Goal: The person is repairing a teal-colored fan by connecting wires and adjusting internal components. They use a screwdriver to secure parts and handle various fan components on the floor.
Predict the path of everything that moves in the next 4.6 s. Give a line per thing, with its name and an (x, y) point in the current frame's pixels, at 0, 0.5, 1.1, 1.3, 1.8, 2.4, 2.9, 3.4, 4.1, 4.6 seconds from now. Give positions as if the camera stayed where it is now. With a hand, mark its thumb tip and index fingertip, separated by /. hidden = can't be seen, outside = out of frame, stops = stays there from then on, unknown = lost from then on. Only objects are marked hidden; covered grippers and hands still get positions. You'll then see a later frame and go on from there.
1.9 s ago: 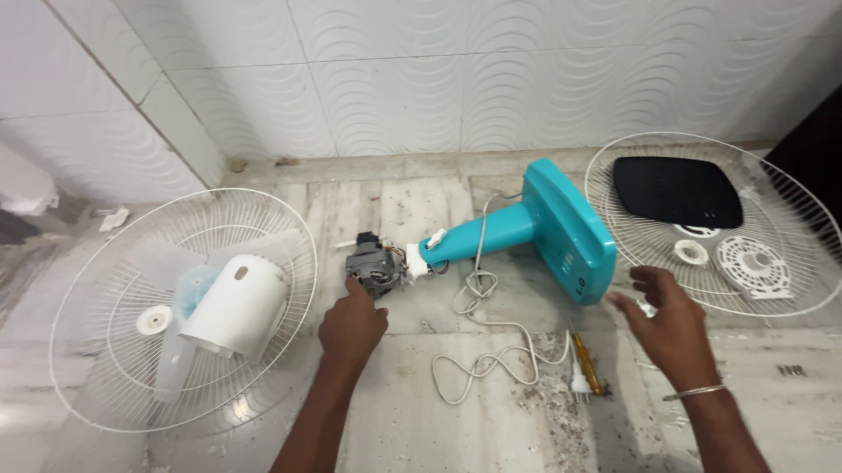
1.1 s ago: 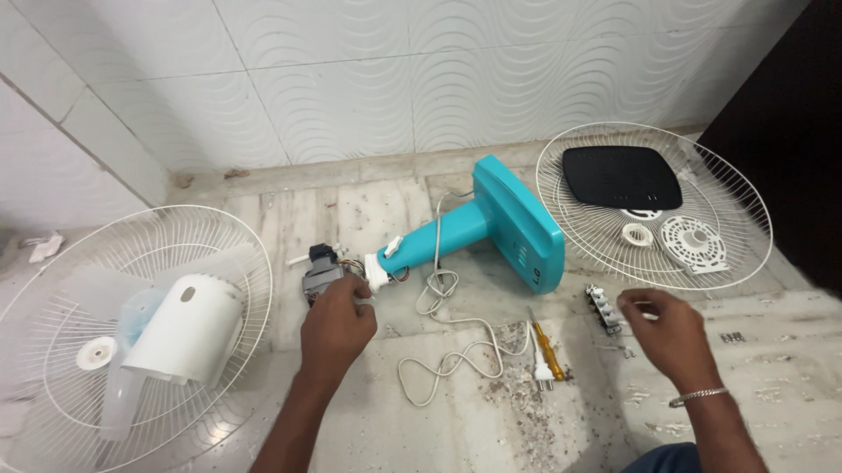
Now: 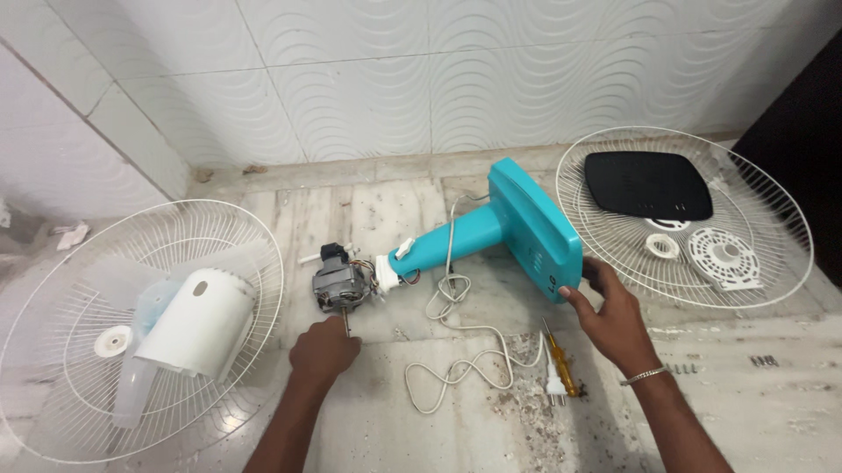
teal fan body with motor: (500, 230) (505, 222) (545, 235) (550, 238) (524, 228) (455, 237) (435, 251) (412, 262) stops
left hand: (359, 341)/(340, 332) (344, 296)/(338, 313) (383, 221)/(374, 228) (390, 220)/(372, 218) (414, 290)/(385, 251) (407, 266)/(401, 243) (378, 248)/(378, 228) (379, 251)/(366, 222) (366, 268)/(352, 241) (362, 248)/(356, 243)
right hand: (560, 292)/(582, 261) (549, 296)/(567, 284) (534, 325)/(552, 305) (534, 320)/(558, 299) (485, 305)/(507, 281) (418, 328)/(422, 291) (501, 270)/(530, 222) (469, 290)/(485, 238) (489, 296)/(487, 260) (484, 305)/(482, 268)

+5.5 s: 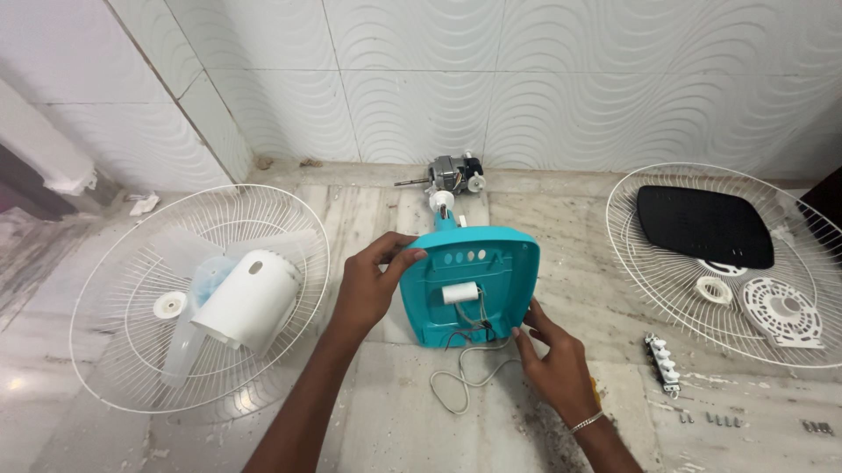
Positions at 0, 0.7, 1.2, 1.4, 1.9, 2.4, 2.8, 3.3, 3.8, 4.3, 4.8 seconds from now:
left hand: (421, 251)/(418, 245) (404, 318)/(360, 255) (442, 410)/(405, 282) (431, 424)/(405, 298) (409, 363)/(374, 269) (422, 341)/(374, 254) (426, 309)/(371, 239) (440, 312)/(417, 241) (440, 295)/(422, 238) (426, 277)/(421, 237) (465, 323)/(462, 294)
right hand: (516, 333)/(532, 292) (563, 354)/(571, 323) (588, 369)/(594, 335) (604, 375)/(611, 343) (603, 374)/(609, 344) (601, 377)/(608, 346) (623, 355)/(626, 330) (628, 339)/(619, 338) (638, 336)/(640, 346) (615, 356)/(619, 355) (649, 347)/(669, 332)

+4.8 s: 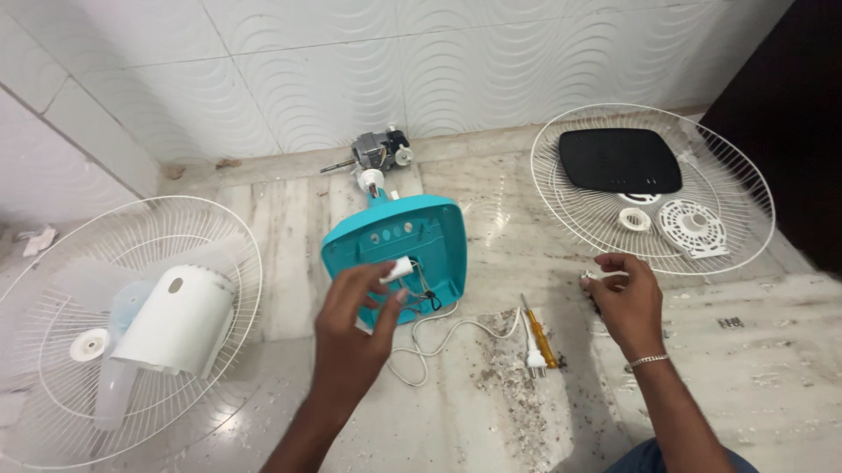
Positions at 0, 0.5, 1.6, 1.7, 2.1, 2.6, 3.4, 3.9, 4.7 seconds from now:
black push-button switch assembly: (591, 285) (591, 285) (591, 285) (591, 285) (591, 285) (591, 285) (601, 291) (604, 270) (530, 258)
left hand: (399, 296)/(391, 267) (443, 332)/(442, 311) (440, 343)/(441, 324) (441, 343)/(442, 325) (440, 344)/(439, 324) (440, 344)/(439, 323) (443, 341)/(444, 319) (421, 329)/(431, 335) (424, 314)/(423, 294)
right hand: (585, 281)/(600, 264) (581, 280)/(610, 268) (601, 298)/(602, 281) (601, 298)/(600, 282) (586, 291)/(592, 279) (609, 283)/(597, 282) (597, 304)/(622, 297) (605, 280)/(612, 283) (545, 275)/(537, 259)

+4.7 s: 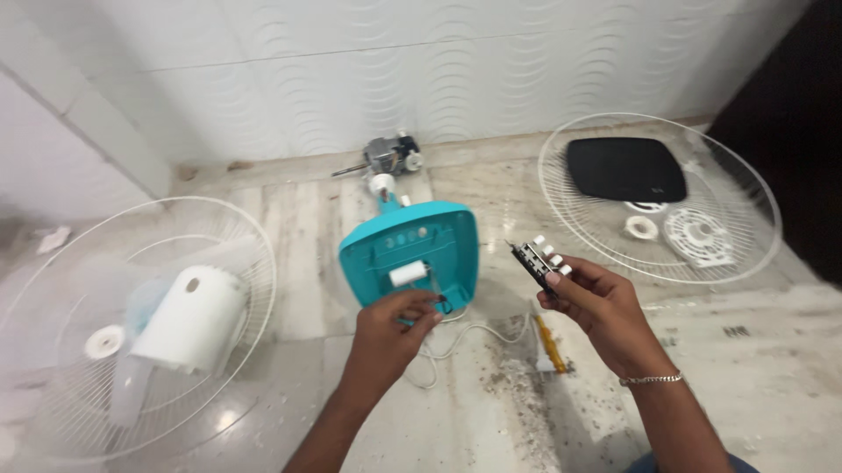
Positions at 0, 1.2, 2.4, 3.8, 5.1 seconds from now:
black push-button switch assembly: (541, 264) (437, 252) (408, 239) stops
left hand: (437, 316)/(436, 297) (417, 278)/(411, 266) (385, 261)/(377, 250) (382, 258)/(375, 252) (378, 258)/(356, 215)
right hand: (557, 280)/(548, 265) (469, 261)/(467, 237) (436, 245)/(440, 231) (441, 243)/(450, 229) (442, 244)/(444, 234)

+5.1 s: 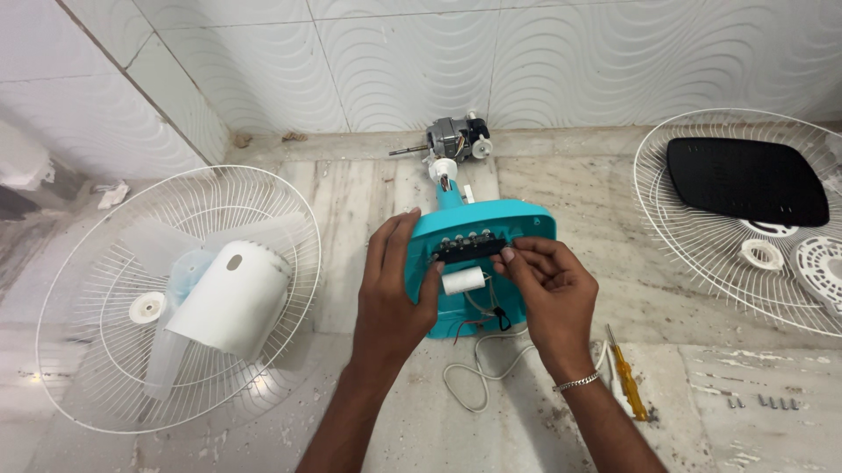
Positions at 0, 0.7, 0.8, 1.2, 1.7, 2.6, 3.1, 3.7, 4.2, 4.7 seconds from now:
small metal screw: hidden hidden hidden hidden (721, 403) (691, 336) (673, 297) (535, 244) (516, 251) (510, 250)
left hand: (435, 265)/(416, 212) (455, 258)/(416, 211) stops
right hand: (511, 255)/(514, 242) (510, 254)/(512, 241) (516, 256)/(518, 241) (620, 254)/(619, 243) (772, 337)/(780, 332) (718, 405)/(723, 400) (675, 292)/(679, 290) (535, 251)/(535, 236) (518, 260)/(522, 247) (514, 261)/(517, 248)

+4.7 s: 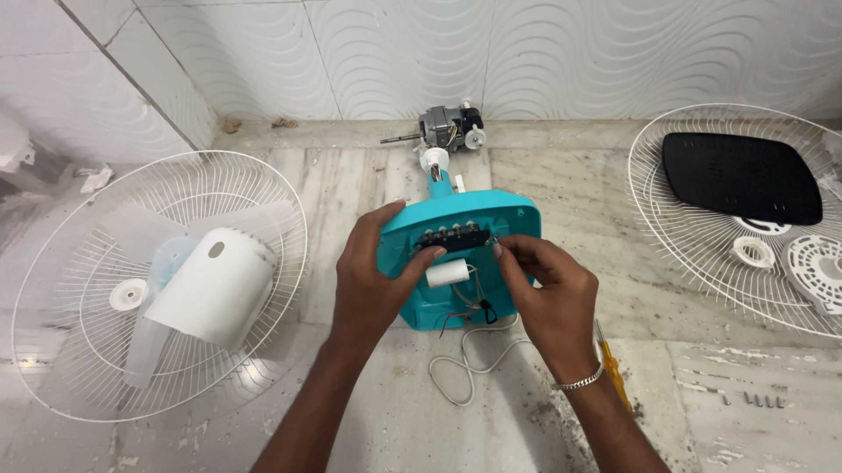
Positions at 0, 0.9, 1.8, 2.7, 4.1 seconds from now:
left hand: (441, 254)/(399, 206) (440, 253)/(400, 205) (440, 253)/(402, 204) (442, 252)/(402, 205) (439, 259)/(418, 202)
right hand: (500, 253)/(502, 240) (496, 246)/(500, 240) (501, 249)/(509, 238) (493, 246)/(502, 239) (607, 370)/(629, 363)

